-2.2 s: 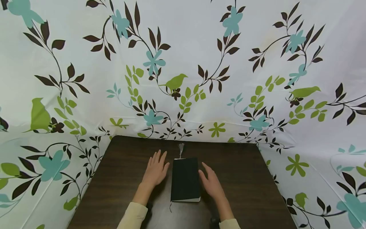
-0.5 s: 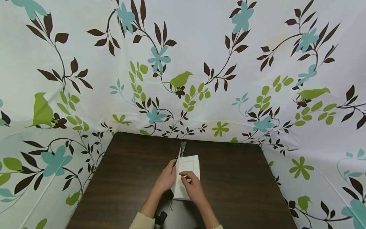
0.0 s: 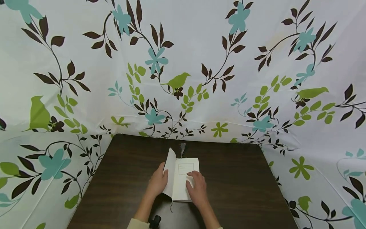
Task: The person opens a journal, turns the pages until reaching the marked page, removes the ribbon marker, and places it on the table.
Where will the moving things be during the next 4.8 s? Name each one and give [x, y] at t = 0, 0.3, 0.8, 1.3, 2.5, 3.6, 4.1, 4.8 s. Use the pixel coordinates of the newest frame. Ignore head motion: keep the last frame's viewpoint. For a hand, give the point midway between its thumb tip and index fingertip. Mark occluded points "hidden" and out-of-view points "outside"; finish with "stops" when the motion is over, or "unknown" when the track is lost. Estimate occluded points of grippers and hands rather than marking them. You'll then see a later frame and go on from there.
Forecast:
left hand: [165, 168] [159, 170] stops
right hand: [185, 181] [193, 176] [178, 177] [170, 186] [192, 166] [186, 171] [176, 194] [184, 197]

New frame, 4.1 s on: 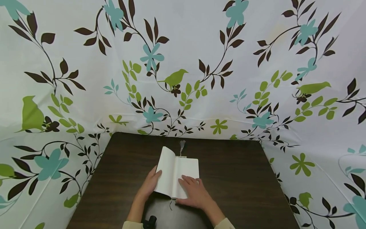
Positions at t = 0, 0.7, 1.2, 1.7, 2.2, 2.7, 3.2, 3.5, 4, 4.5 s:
right hand: [175, 192] [183, 195] [178, 177] [162, 185] [179, 188] [182, 194] [184, 196] [187, 198] [188, 194] [182, 177]

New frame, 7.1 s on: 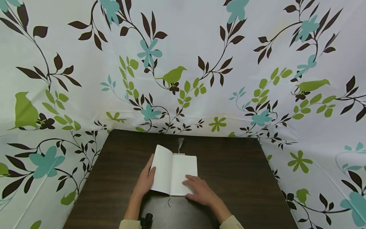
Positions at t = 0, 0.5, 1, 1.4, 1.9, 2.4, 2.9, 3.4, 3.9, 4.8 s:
right hand: [182, 193] [188, 193] [186, 174] [182, 179] [166, 181] [165, 185] [179, 188] [182, 190] [182, 191] [185, 173]

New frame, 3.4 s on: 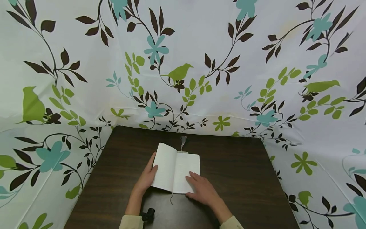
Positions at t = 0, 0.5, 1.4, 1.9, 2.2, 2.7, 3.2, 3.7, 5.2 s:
cream bookmark with pink tassel: hidden hidden hidden [181, 168] [181, 168] [181, 168] [180, 172] [179, 171] [206, 170]
right hand: [185, 188] [185, 189] [188, 172] [167, 179] [165, 181] [179, 174] [187, 171] [183, 174] [212, 173]

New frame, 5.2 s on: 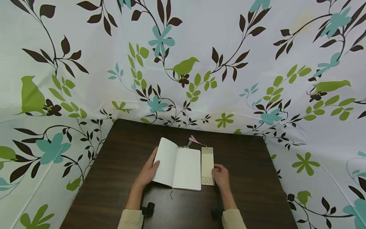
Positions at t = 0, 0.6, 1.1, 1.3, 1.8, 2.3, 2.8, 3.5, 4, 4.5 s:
right hand: [213, 170] [212, 168] [187, 174] [181, 178] [180, 184] [181, 183] [181, 184] [186, 189] [193, 169] [188, 168]

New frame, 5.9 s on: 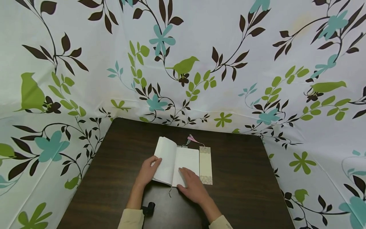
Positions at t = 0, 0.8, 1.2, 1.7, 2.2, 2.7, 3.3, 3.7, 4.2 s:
right hand: [176, 179] [180, 182] [181, 182] [183, 186] [185, 187] [195, 163] [179, 165] [170, 171] [174, 174]

